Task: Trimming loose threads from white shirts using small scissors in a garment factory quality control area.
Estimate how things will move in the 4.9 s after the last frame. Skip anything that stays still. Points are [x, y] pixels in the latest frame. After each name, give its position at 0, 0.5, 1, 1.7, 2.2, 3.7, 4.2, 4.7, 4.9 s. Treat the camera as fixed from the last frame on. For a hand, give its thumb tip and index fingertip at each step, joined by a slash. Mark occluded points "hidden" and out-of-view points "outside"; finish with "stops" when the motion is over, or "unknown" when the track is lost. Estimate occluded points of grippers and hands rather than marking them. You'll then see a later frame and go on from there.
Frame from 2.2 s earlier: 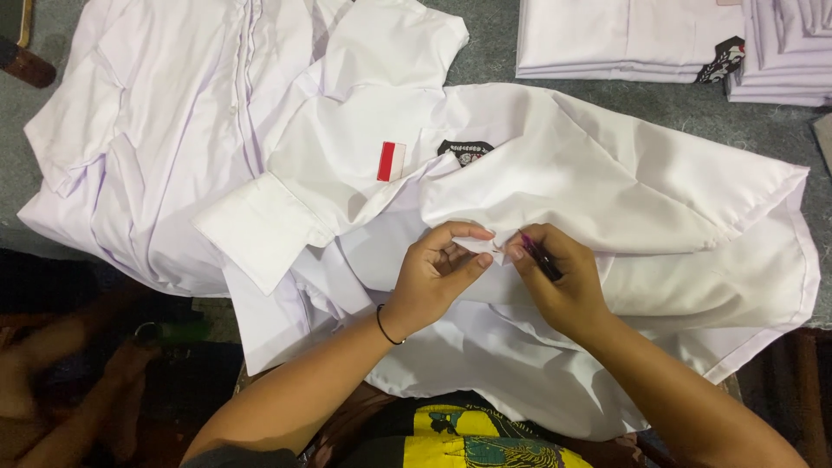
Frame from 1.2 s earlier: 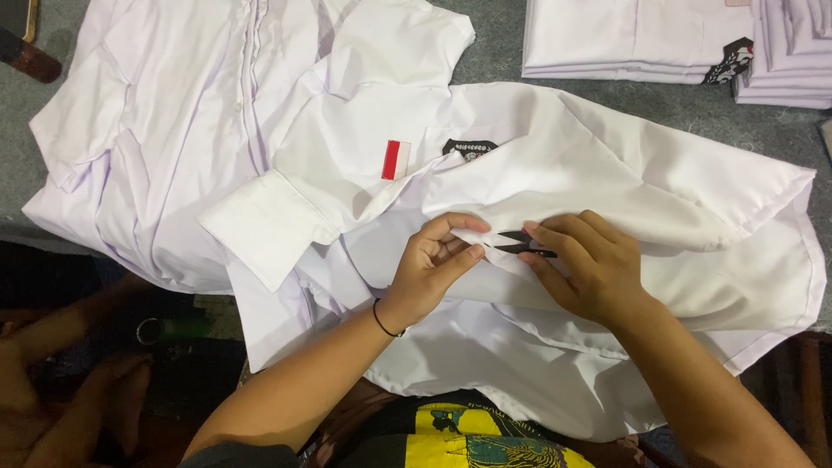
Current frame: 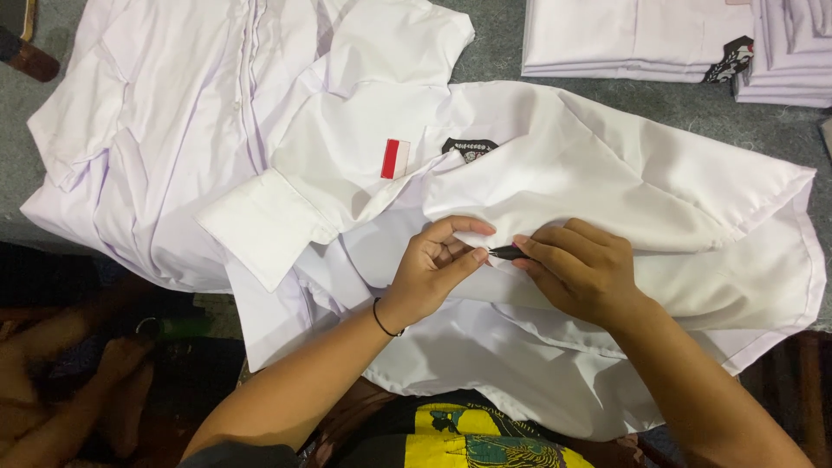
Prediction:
small black and pink thread snips: [520, 252] [525, 255] [523, 250] [515, 254] [514, 252] [535, 260] [809, 177] outside outside
left hand: [482, 252]/[489, 228] [478, 250]/[485, 229] [482, 255]/[480, 239] [480, 255]/[475, 243] [483, 254]/[475, 245] [496, 263]/[489, 214] [368, 217]/[366, 162] [264, 206]/[178, 132] [260, 192]/[183, 134]
right hand: [519, 249]/[522, 244] [522, 252]/[528, 245] [519, 251]/[524, 234] [515, 253]/[518, 242] [513, 254]/[517, 241] [522, 251]/[531, 239] [795, 160]/[820, 156] outside outside

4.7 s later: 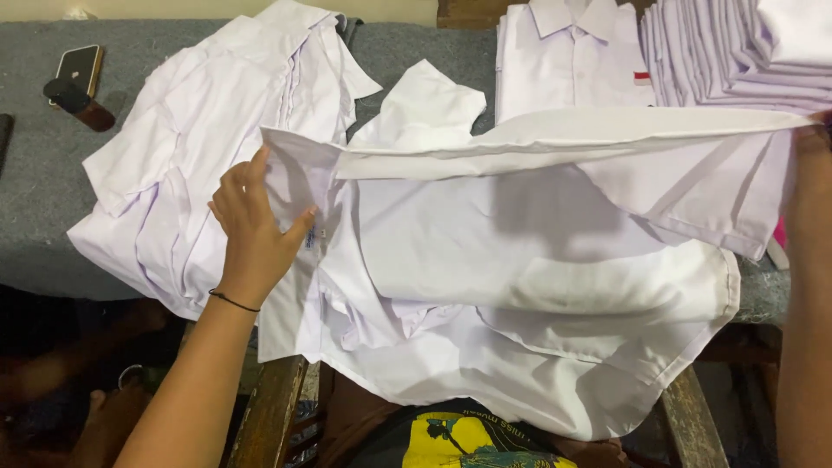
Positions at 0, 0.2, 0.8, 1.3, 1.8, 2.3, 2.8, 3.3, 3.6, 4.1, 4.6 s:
white shirt with flag patch and black badge: [507, 247] [509, 247] [510, 250] [513, 255] [511, 260] [517, 264] [507, 252] [502, 247] [502, 244] [508, 266] [517, 313]
small black and pink thread snips: [826, 125] outside hidden hidden outside [799, 146] [787, 117] [784, 85] [750, 73] [769, 140] [728, 305]
left hand: [312, 210]/[263, 150] [311, 198]/[266, 151] [249, 134]/[243, 135] [261, 138]/[253, 148] [266, 166]/[264, 183] [276, 167]/[252, 193] [238, 117]/[226, 154] [216, 117]/[210, 146] [225, 118]/[215, 149] [220, 187]/[195, 222] [307, 408]/[362, 343]

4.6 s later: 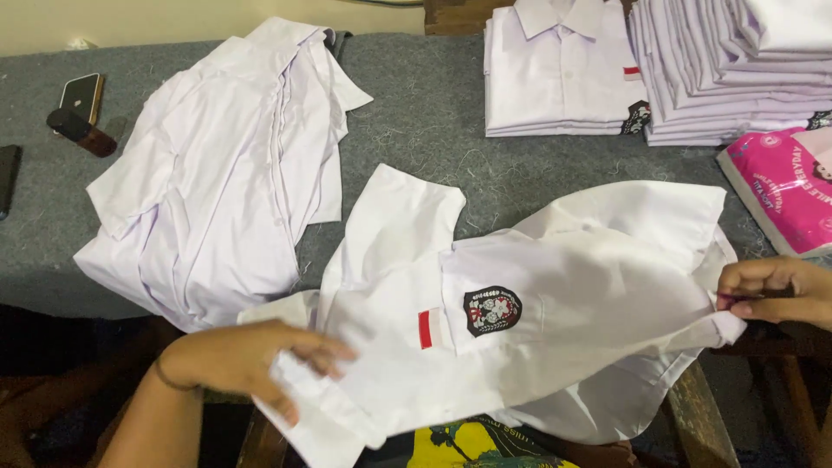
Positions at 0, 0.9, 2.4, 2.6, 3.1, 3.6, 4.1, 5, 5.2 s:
white shirt with flag patch and black badge: [510, 319] [506, 308] [497, 286] stops
small black and pink thread snips: [731, 300] [602, 204] [504, 213] [509, 225] [508, 231] [493, 251] [488, 248] stops
left hand: [295, 426]/[352, 357] [349, 194]/[343, 169] [352, 222]/[382, 215] [441, 243]/[452, 233] [454, 249]/[452, 236] [447, 248]/[452, 244] [436, 237]/[439, 235] [450, 247]/[445, 248] [451, 251]/[446, 247]
right hand: [733, 313]/[723, 313] [583, 220]/[610, 214] [463, 227]/[493, 220] [461, 238]/[493, 232] [462, 246]/[494, 240] [483, 259]/[482, 255] [479, 253]/[471, 244] [462, 245]/[458, 241] [470, 253]/[463, 228]

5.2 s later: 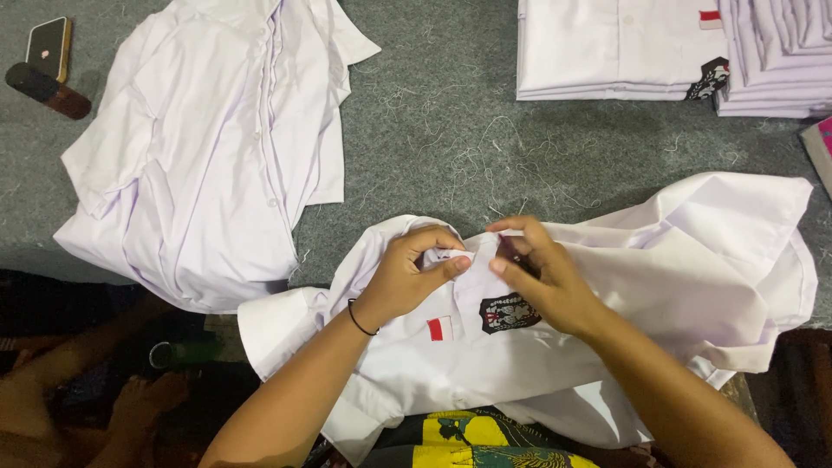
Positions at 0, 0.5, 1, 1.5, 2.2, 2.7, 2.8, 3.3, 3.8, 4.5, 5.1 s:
left hand: [470, 261]/[465, 255] [468, 264]/[469, 257] [468, 264]/[468, 257] [467, 263]/[467, 256] [466, 257]/[464, 251] [467, 259]/[465, 252] [467, 259]/[465, 252] [465, 252]/[468, 246] [465, 253]/[466, 230] [466, 255]/[467, 245] [463, 251]/[468, 247]
right hand: [493, 265]/[486, 231] [496, 262]/[480, 248] [492, 266]/[477, 250] [494, 261]/[476, 251] [493, 259]/[480, 244] [493, 259]/[480, 246] [493, 256]/[481, 245] [499, 257]/[486, 242] stops

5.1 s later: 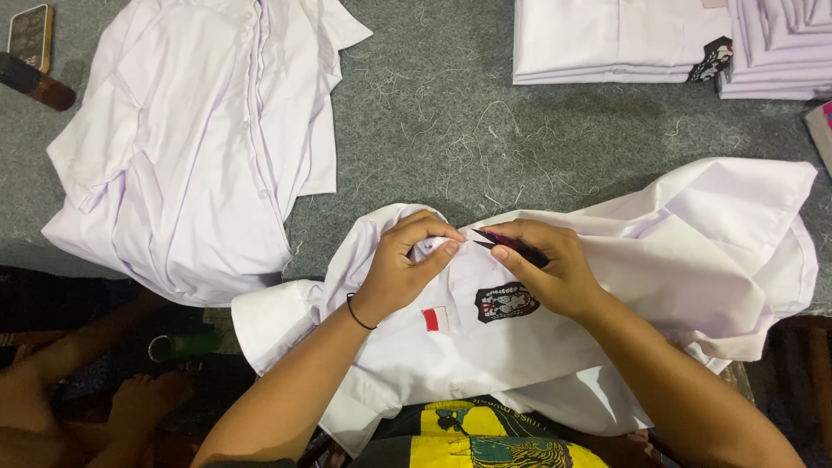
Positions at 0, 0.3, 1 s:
left hand: [458, 242]/[463, 238] [454, 239]/[459, 236] [459, 249]/[460, 217]
right hand: [496, 242]/[482, 227] [496, 243]/[482, 228] [510, 243]/[501, 218]

